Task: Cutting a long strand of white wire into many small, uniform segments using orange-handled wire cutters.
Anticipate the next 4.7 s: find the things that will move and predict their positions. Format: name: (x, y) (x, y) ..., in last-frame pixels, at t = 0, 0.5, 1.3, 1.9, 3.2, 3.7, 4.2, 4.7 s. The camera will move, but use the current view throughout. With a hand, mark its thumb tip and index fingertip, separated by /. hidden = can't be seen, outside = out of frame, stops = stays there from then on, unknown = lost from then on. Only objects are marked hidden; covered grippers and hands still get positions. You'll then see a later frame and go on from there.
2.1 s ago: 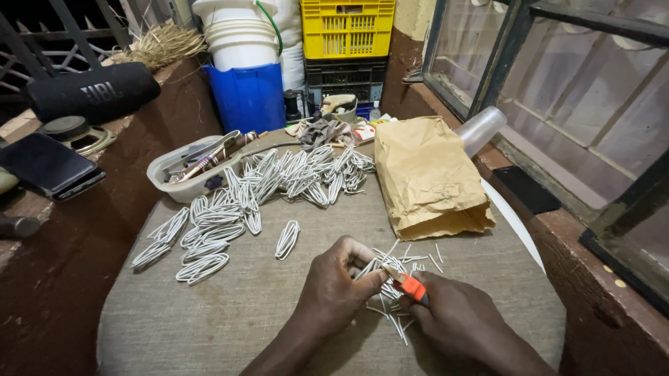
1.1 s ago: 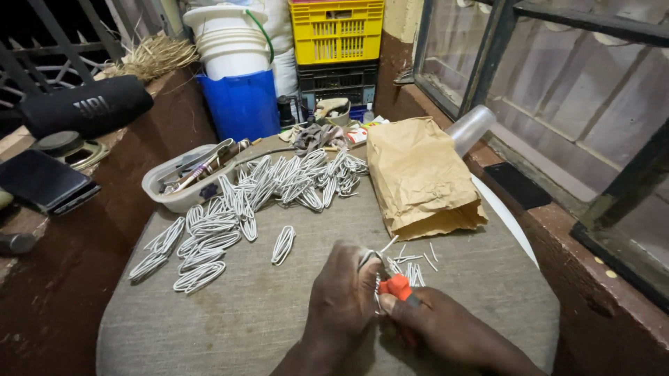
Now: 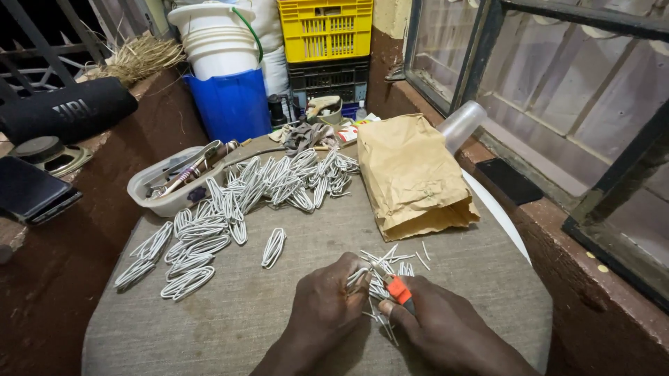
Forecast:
orange-handled wire cutters: (398, 289) (410, 298) (401, 307) (386, 355) (388, 370) stops
long white wire strand: (356, 277) (371, 295) (329, 256) (331, 251) (393, 296) (394, 290) (391, 292) (371, 302)
left hand: (373, 279)/(363, 276) (381, 290)/(372, 285) (355, 264)/(349, 274) (347, 248)/(340, 278) (400, 317)/(380, 308) (393, 294)/(371, 301) (395, 314)/(369, 310) (362, 263)/(348, 292)
right hand: (383, 304)/(393, 289) (390, 306)/(404, 312) (393, 326)/(417, 323) (386, 374)/(382, 347) (387, 267)/(412, 293) (430, 264)/(410, 280) (397, 265)/(411, 297) (403, 268)/(408, 294)

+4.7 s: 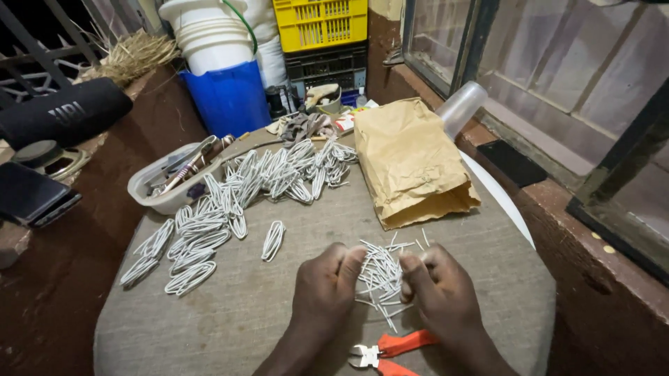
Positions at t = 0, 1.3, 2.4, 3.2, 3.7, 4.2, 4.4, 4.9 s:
orange-handled wire cutters: (389, 355) (389, 355) (389, 355) (396, 350) (417, 285) (409, 272) (406, 272) (403, 280)
long white wire strand: (371, 289) (407, 261) (399, 269) (364, 243) (359, 238) (366, 249) (371, 258) (373, 262)
left hand: (361, 251)/(348, 280) (382, 277)/(367, 281) (391, 278)/(368, 292) (358, 255)/(378, 260) (355, 250)/(373, 250) (364, 257)/(376, 269) (372, 264)/(378, 281) (377, 267)/(376, 291)
right hand: (403, 255)/(409, 281) (446, 222)/(426, 238) (432, 239)/(412, 257) (435, 363)/(436, 350) (422, 301)/(443, 331) (408, 293)/(423, 298) (407, 294)/(410, 295) (401, 307)/(409, 278)

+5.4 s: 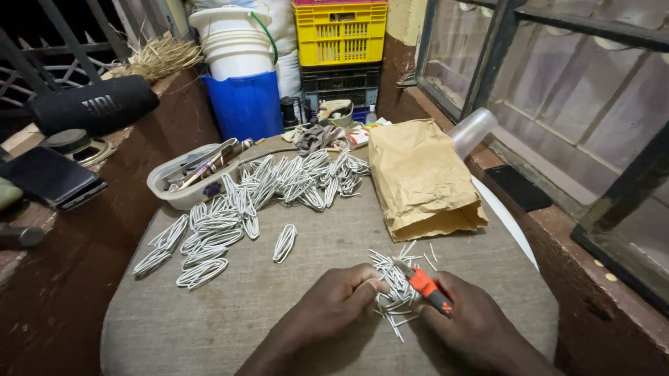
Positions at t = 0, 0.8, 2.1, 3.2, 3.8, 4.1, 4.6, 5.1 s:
orange-handled wire cutters: (422, 283) (432, 291) (419, 292) (417, 258) (436, 283) (442, 269) (436, 261) (484, 251)
long white wire strand: (380, 283) (379, 271) (388, 275) (387, 285) (376, 297) (364, 283) (408, 310) (418, 285)
left hand: (382, 283)/(379, 305) (380, 273)/(381, 290) (389, 281)/(378, 300) (388, 284)/(376, 302) (366, 255)/(374, 269) (360, 261)/(369, 237) (408, 338)/(387, 346) (397, 279)/(395, 298)
right hand: (419, 306)/(426, 300) (435, 315)/(432, 306) (407, 304)/(416, 312) (393, 276)/(398, 290) (401, 294)/(403, 308) (413, 283)/(417, 294) (410, 281)/(410, 292) (448, 256)/(436, 266)

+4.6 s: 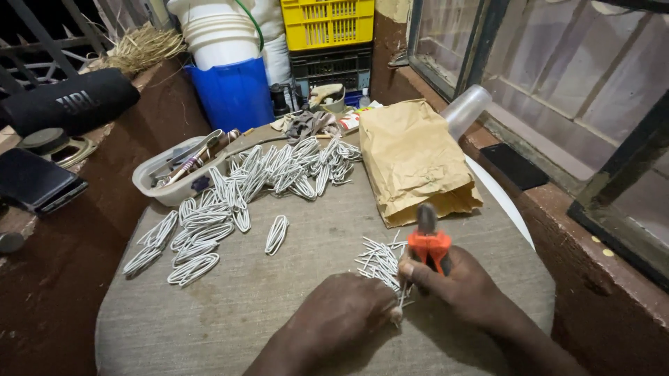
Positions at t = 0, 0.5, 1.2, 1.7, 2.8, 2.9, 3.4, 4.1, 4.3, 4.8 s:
orange-handled wire cutters: (429, 244) (477, 233) (458, 222) (475, 246) (425, 275) (425, 275) (421, 276) (424, 266) (430, 259) (430, 280)
long white wire strand: (402, 296) (411, 269) (408, 268) (406, 268) (389, 253) (390, 254) (387, 263) (367, 269) (361, 267) (362, 266)
left hand: (402, 323)/(382, 332) (389, 265)/(388, 284) (391, 301)/(385, 295) (394, 278)/(388, 271) (383, 262)/(391, 260) (385, 263)/(393, 261) (389, 266)/(399, 266) (386, 269)/(372, 277) (380, 267)/(377, 282) (377, 267)/(380, 273)
right hand: (403, 266)/(404, 277) (442, 239)/(430, 250) (424, 235)/(423, 243) (441, 247)/(437, 248) (424, 299)/(416, 269) (421, 296)/(415, 271) (405, 293)/(416, 292) (410, 273)/(417, 267) (412, 271)/(426, 289) (428, 295)/(430, 292)

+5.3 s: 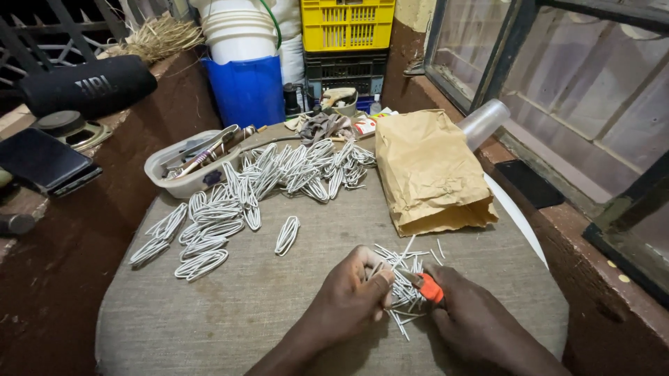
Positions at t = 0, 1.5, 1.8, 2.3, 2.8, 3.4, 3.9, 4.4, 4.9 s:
orange-handled wire cutters: (430, 287) (421, 288) (425, 283) (430, 300) (401, 357) stops
long white wire strand: (379, 268) (384, 269) (359, 256) (359, 250) (381, 263) (383, 283) (404, 282) stops
left hand: (392, 273)/(390, 280) (398, 272)/(392, 286) (371, 257)/(374, 269) (374, 251)/(382, 260) (390, 269)/(397, 264) (385, 304)/(374, 303) (394, 280)/(371, 300) (402, 298)/(391, 293) (403, 291)/(390, 301)
right hand: (433, 306)/(422, 269) (397, 294)/(399, 308) (432, 299)/(424, 284) (409, 323)/(425, 321) (394, 312)/(400, 296) (383, 289)/(390, 295) (431, 261)/(423, 277) (408, 267)/(418, 272) (411, 264)/(409, 266)

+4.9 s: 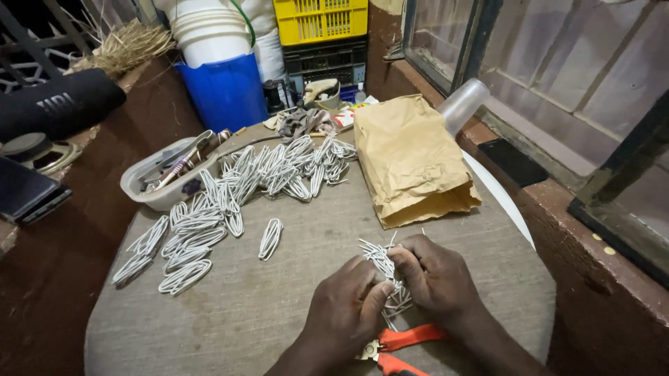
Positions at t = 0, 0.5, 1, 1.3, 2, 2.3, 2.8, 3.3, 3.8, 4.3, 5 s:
long white wire strand: (389, 278) (376, 289) (414, 295) (421, 303) (419, 282) (391, 276) (402, 283) (404, 279) (406, 281) (404, 278) (397, 277)
left hand: (388, 284)/(376, 295) (357, 250)/(365, 263) (395, 312)/(397, 291) (397, 311)/(392, 303) (393, 301)/(404, 280) (376, 292)/(382, 284) (395, 299)/(387, 304) (387, 300)/(395, 281) (390, 298)/(398, 285) (394, 289)/(395, 277) (389, 287)/(386, 279)
right hand: (396, 256)/(395, 258) (411, 251)/(400, 262) (414, 225)/(403, 252) (411, 228)/(426, 271) (424, 223)/(415, 257) (413, 271)/(403, 238) (403, 254)/(411, 284) (411, 255)/(421, 289) (408, 264)/(427, 311) (408, 263)/(413, 298) (404, 267)/(417, 296)

